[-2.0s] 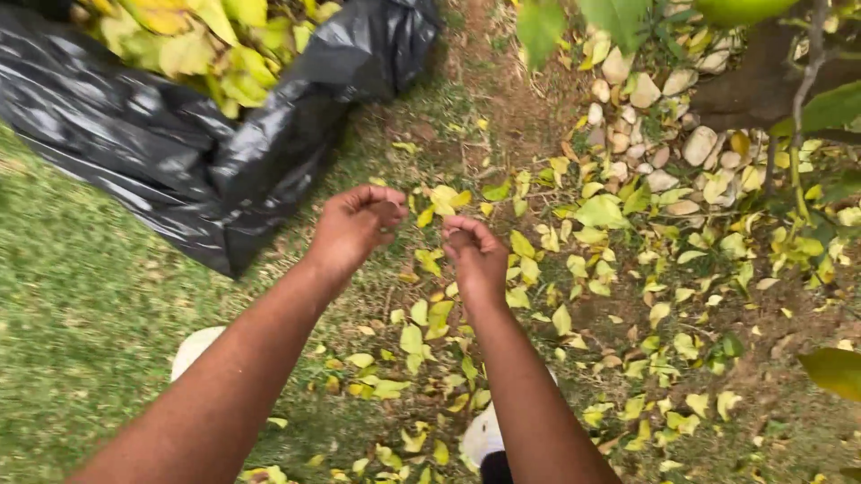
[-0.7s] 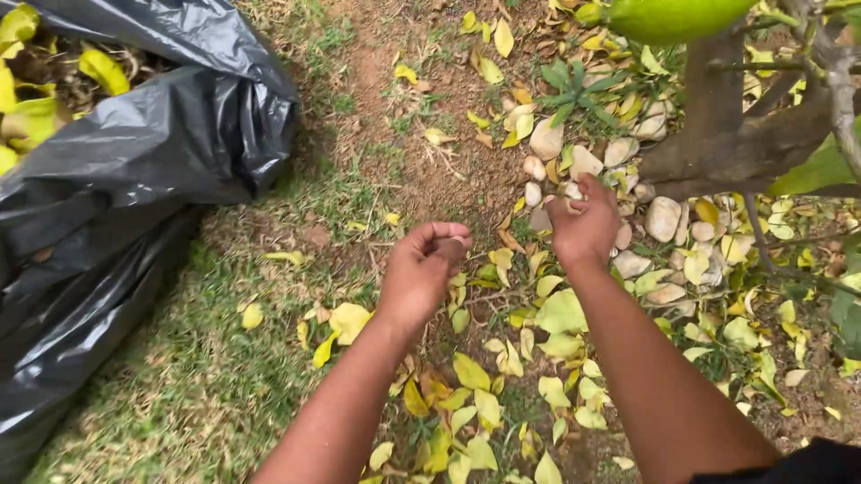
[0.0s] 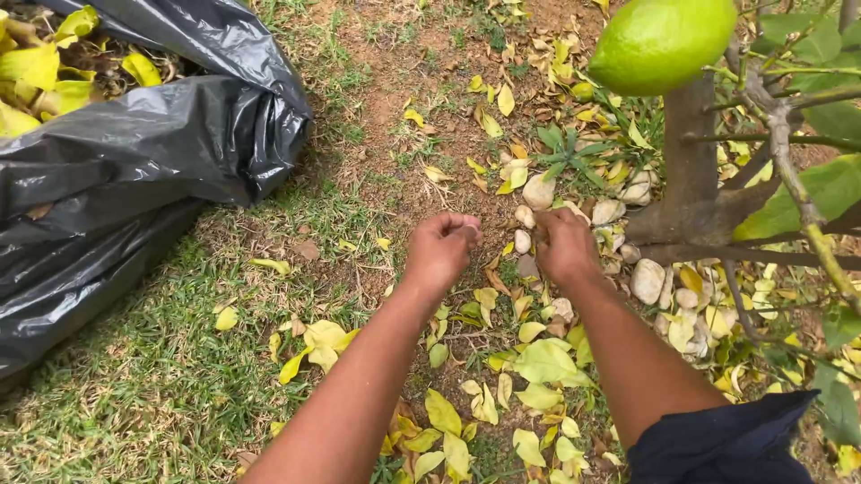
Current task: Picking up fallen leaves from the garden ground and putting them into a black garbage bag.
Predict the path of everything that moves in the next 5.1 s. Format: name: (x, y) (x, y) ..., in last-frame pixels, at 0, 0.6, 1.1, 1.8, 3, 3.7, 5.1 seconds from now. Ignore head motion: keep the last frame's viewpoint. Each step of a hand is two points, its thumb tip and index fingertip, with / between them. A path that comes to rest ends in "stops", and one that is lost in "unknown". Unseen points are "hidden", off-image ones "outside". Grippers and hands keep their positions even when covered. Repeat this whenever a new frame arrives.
handful of yellow-green leaves: hidden (450, 255) (453, 255) (469, 244) (466, 246) (471, 247) (468, 240)
left hand: (469, 230)/(475, 225) (432, 223)/(454, 218) (440, 224)/(463, 222) (454, 227)/(479, 223) (453, 225)/(472, 217) (461, 224)/(477, 219) (454, 219)/(475, 211)
right hand: (544, 248)/(538, 217) (464, 245)/(463, 232) (589, 245)/(598, 232) (574, 248)/(576, 244) (613, 244)/(610, 239) (536, 232)/(525, 231) (517, 214)/(509, 213)

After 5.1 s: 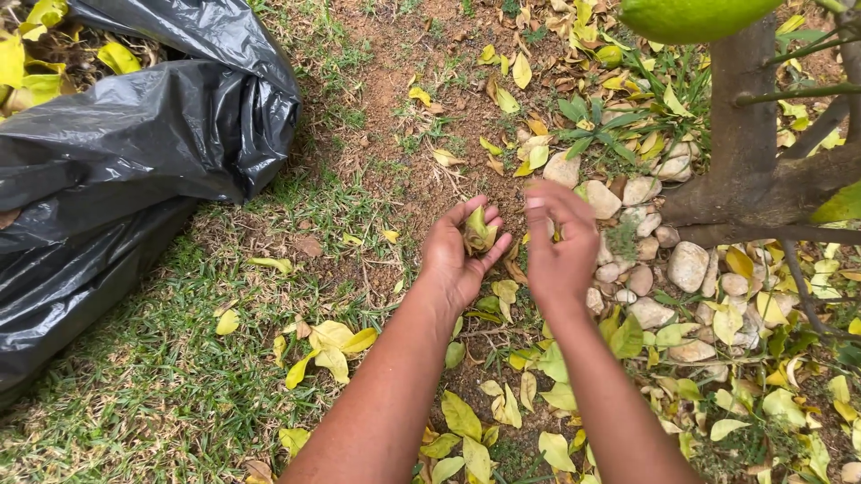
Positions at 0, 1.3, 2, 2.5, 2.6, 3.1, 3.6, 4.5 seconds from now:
handful of yellow-green leaves: (479, 231) (454, 230) (452, 221) (453, 225) (458, 224) (458, 232) (441, 224) outside
left hand: (462, 208)/(485, 199) (431, 202)/(458, 190) (423, 195)/(460, 182) (430, 201)/(459, 186) (431, 200)/(461, 188) (430, 209)/(459, 192) (415, 200)/(440, 184) outside
right hand: (532, 200)/(523, 200) (488, 216)/(497, 186) (551, 220)/(558, 212) (542, 214)/(543, 204) (513, 211)/(501, 220) (519, 186)/(523, 175) (536, 170)/(538, 171) outside

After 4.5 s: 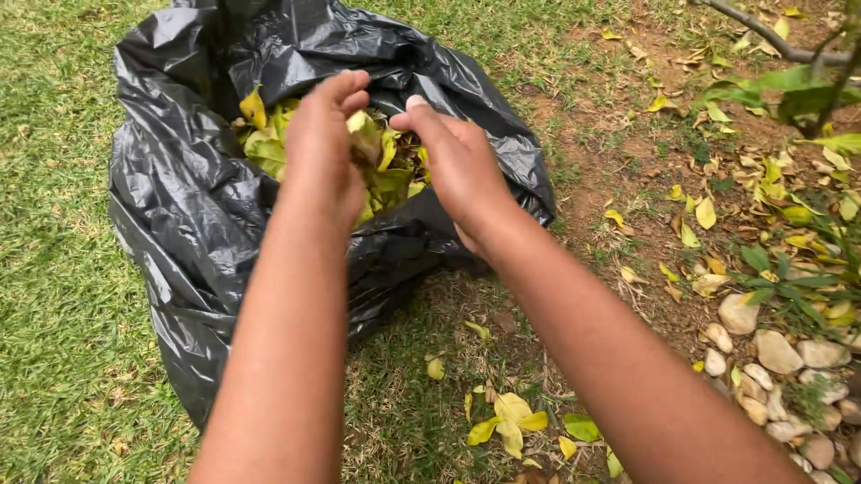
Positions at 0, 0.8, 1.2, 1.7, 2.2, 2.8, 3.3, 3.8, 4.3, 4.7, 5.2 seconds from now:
handful of yellow and brown leaves: hidden hidden hidden (584, 307) (587, 311) (590, 312) (592, 290) (606, 316) (606, 320) stops
left hand: (341, 71)/(354, 68) (625, 257)/(629, 260) (635, 294)/(644, 294) (578, 277)/(609, 276) (590, 282)/(612, 281) (591, 285)/(614, 284) (575, 278)/(603, 275) (600, 289)/(624, 285) (606, 292)/(624, 288) stops
right hand: (417, 105)/(399, 114) (673, 302)/(666, 289) (655, 306)/(662, 287) (681, 297)/(674, 298) (674, 298)/(701, 291) (677, 291)/(703, 287) (619, 314)/(606, 308) (676, 299)/(700, 285) (712, 300)/(731, 292) (724, 303)/(760, 299) (700, 296)/(718, 279)

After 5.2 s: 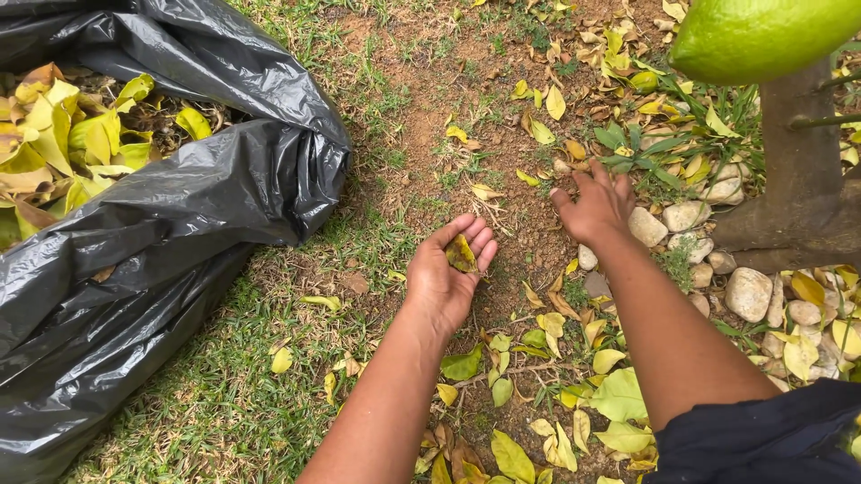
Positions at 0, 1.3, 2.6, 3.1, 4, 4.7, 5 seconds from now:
handful of yellow and brown leaves: (460, 253) (458, 257) (458, 255) (455, 256) (441, 255) (442, 248) (436, 249)
rounded beige stone: hidden (609, 187) (592, 204) (595, 202) (602, 197) stops
left hand: (452, 223)/(473, 215) (451, 227)/(472, 219) (448, 225)/(469, 218) (449, 227)/(468, 219) (427, 228)/(451, 215) (419, 219)/(446, 209) (413, 223)/(443, 210)
right hand: (560, 195)/(575, 172) (590, 185)/(614, 179) (585, 213)/(583, 192) (554, 207)/(572, 176) (528, 193)/(539, 163) (473, 211)/(470, 213) (492, 174)/(492, 165)

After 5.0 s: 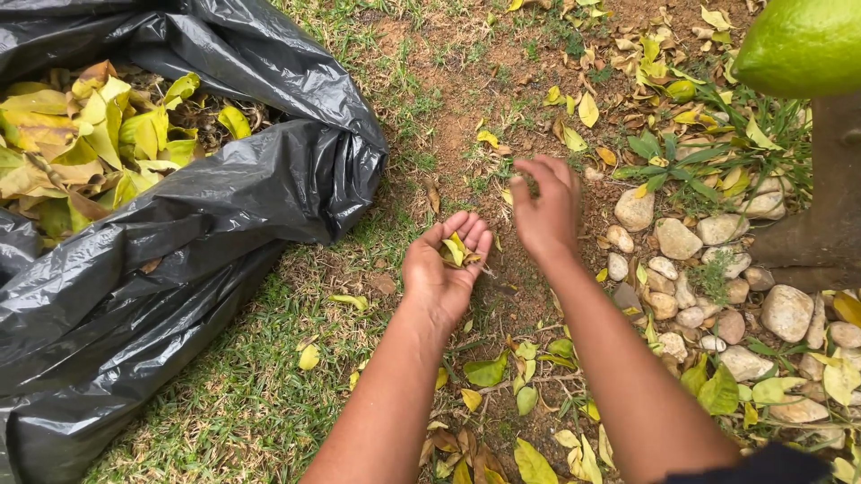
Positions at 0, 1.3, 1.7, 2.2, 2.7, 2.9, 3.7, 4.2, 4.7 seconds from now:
handful of yellow and brown leaves: (459, 251) (444, 252) (412, 268) (419, 269) (422, 269) (425, 263) (413, 258) (419, 244) (454, 248)
left hand: (437, 225)/(467, 213) (421, 224)/(451, 208) (384, 233)/(420, 218) (394, 237)/(428, 224) (400, 238)/(433, 225) (401, 233)/(435, 220) (387, 229)/(421, 213) (392, 217)/(426, 200) (432, 223)/(461, 207)
right hand: (519, 179)/(519, 169) (478, 156)/(484, 136) (486, 144)/(467, 112) (509, 140)/(503, 131) (489, 146)/(492, 148) (501, 135)/(503, 138) (489, 134)/(472, 116) (487, 146)/(476, 116) (524, 194)/(532, 183)

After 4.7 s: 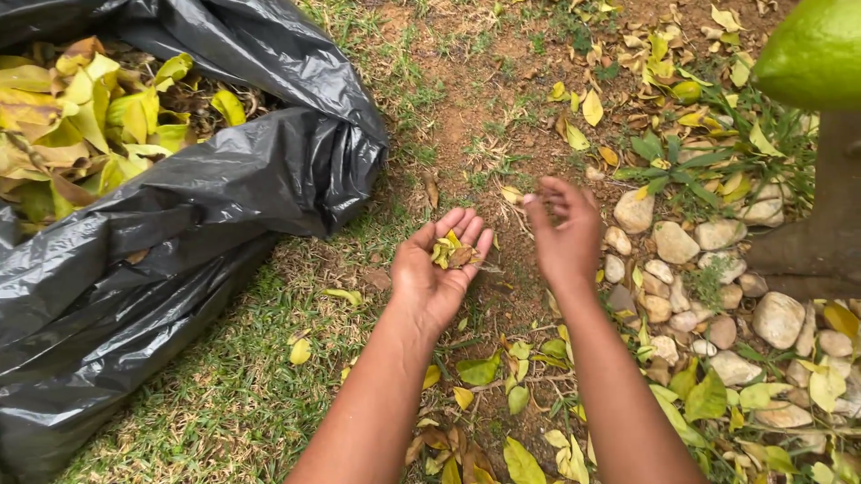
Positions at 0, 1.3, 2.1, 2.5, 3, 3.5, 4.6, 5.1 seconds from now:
handful of yellow and brown leaves: (453, 251) (368, 226) (9, 222) outside hidden hidden hidden hidden
left hand: (432, 225)/(462, 209) (345, 201)/(374, 181) outside/(58, 123) unknown
right hand: (528, 199)/(537, 187) (430, 192)/(438, 188) (220, 173)/(234, 184) unknown

